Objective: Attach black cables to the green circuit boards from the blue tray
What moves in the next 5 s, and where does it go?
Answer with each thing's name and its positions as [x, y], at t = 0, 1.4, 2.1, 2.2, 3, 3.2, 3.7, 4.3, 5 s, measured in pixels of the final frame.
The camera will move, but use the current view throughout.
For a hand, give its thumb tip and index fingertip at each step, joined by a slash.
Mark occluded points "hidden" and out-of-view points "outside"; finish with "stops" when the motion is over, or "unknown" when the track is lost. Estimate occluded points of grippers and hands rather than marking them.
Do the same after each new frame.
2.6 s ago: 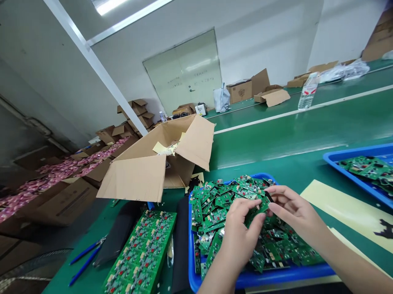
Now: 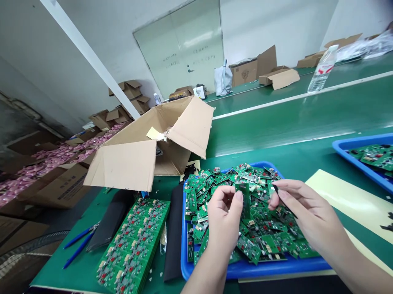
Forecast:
small green circuit board: [243, 198] [259, 212] [263, 207] [264, 207] [265, 207] [265, 209] [270, 215] [267, 211] [274, 205]
short black strip: [276, 189] [261, 199] [263, 202] [263, 202] [264, 201] [264, 203] [269, 206] [274, 195] [286, 189]
left hand: [245, 191]/[238, 196] [254, 203]/[252, 204] [260, 208]/[261, 204] [260, 208]/[263, 202] [264, 207]/[262, 203] [264, 207]/[261, 204] [268, 213]/[270, 210] [264, 209]/[271, 203] [274, 218]/[274, 206]
right hand: [279, 192]/[272, 188] [276, 210]/[275, 180] [270, 215]/[260, 187] [271, 214]/[261, 186] [270, 211]/[257, 186] [273, 209]/[263, 180] [278, 204]/[266, 178] [271, 204]/[263, 202] [280, 194]/[277, 205]

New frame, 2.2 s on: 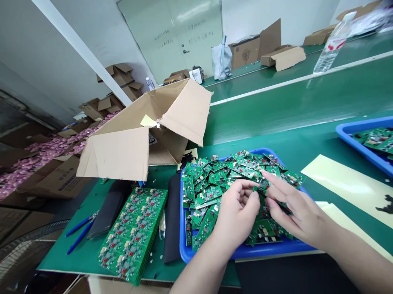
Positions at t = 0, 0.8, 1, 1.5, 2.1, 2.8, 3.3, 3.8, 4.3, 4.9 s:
small green circuit board: [262, 194] [263, 194] [263, 196] [268, 202] [265, 198] [273, 192] [276, 195] [275, 191] [266, 192] [266, 192]
short black strip: [261, 189] [262, 188] [261, 190] [266, 193] [273, 181] [286, 175] [287, 174] [284, 180] [284, 190] [290, 193]
left hand: [257, 195]/[260, 189] [262, 194]/[259, 191] [262, 194]/[259, 191] [266, 200]/[267, 197] [262, 196]/[269, 190] [272, 204]/[272, 193] [277, 207]/[277, 200] [274, 204]/[275, 192] [272, 199]/[264, 183] [271, 199]/[265, 184]
right hand: [269, 201]/[260, 173] [268, 197]/[255, 173] [271, 196]/[262, 167] [276, 191]/[265, 165] [269, 191]/[261, 189] [280, 181]/[276, 192] [280, 180]/[279, 194] [279, 187]/[283, 204] [280, 196]/[267, 200] [283, 199]/[271, 202]

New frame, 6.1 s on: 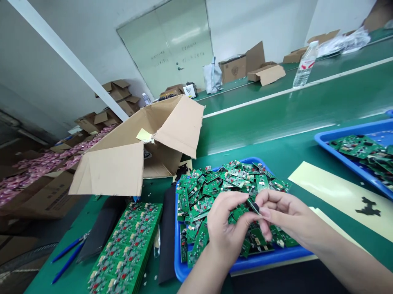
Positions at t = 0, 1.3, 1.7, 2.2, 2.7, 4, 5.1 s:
small green circuit board: [254, 208] [257, 219] [255, 216] [262, 204] [258, 205] [259, 213] [258, 227]
left hand: [259, 216]/[250, 199] [258, 211]/[272, 207] [259, 210]/[272, 225] [270, 224]/[266, 204] [264, 217]/[258, 193] [270, 224]/[257, 206] [261, 207]/[258, 203]
right hand: [258, 211]/[258, 213] [271, 204]/[265, 208] [272, 205]/[265, 212] [283, 195]/[270, 182] [271, 207]/[266, 211] [263, 215]/[267, 223] [263, 201]/[253, 200]

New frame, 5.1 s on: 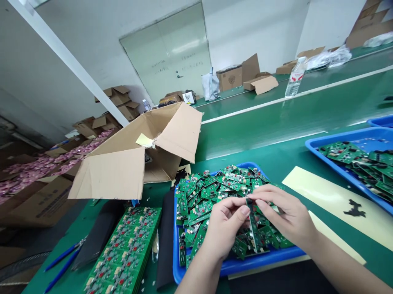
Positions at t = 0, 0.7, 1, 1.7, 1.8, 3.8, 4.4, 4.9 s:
small green circuit board: [253, 226] [248, 215] [245, 217] [276, 251] [281, 256] hidden hidden hidden
short black strip: [249, 201] [244, 195] [243, 197] [274, 225] [277, 231] hidden hidden hidden
black adhesive sheet with yellow backing: [278, 278] [278, 278] [278, 278] [278, 278] [278, 278] hidden hidden outside
left hand: [255, 207]/[253, 205] [248, 200]/[253, 208] [247, 203]/[253, 208] [303, 255]/[290, 246] [310, 265]/[296, 249] unknown
right hand: [257, 202]/[248, 202] [250, 196]/[245, 190] [248, 197]/[238, 192] [281, 223]/[271, 221] [286, 228]/[275, 227] unknown

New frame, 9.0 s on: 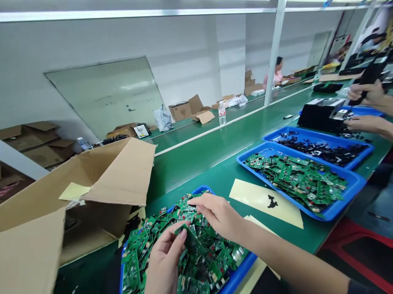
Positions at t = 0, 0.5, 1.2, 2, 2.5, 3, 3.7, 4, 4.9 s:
small green circuit board: [192, 240] [202, 266] [205, 263] [202, 251] [196, 265] [202, 249] [205, 235] [197, 236] [199, 252]
short black strip: [191, 204] [193, 238] [196, 237] [199, 235] [193, 237] [203, 236] hidden hidden hidden
left hand: [184, 229]/[184, 228] [197, 242]/[204, 232] [200, 241]/[206, 230] [198, 243]/[211, 243] [192, 238]/[206, 237] [195, 242]/[211, 242] [201, 245]/[203, 225] [196, 244]/[194, 226] [207, 256]/[198, 241]
right hand: [199, 205]/[185, 206] [204, 235]/[199, 241] [205, 239]/[198, 247] [206, 232]/[201, 235] [205, 237]/[189, 228] [203, 231]/[207, 235] [212, 237]/[208, 244] [213, 253]/[202, 243] [200, 249]/[203, 252]

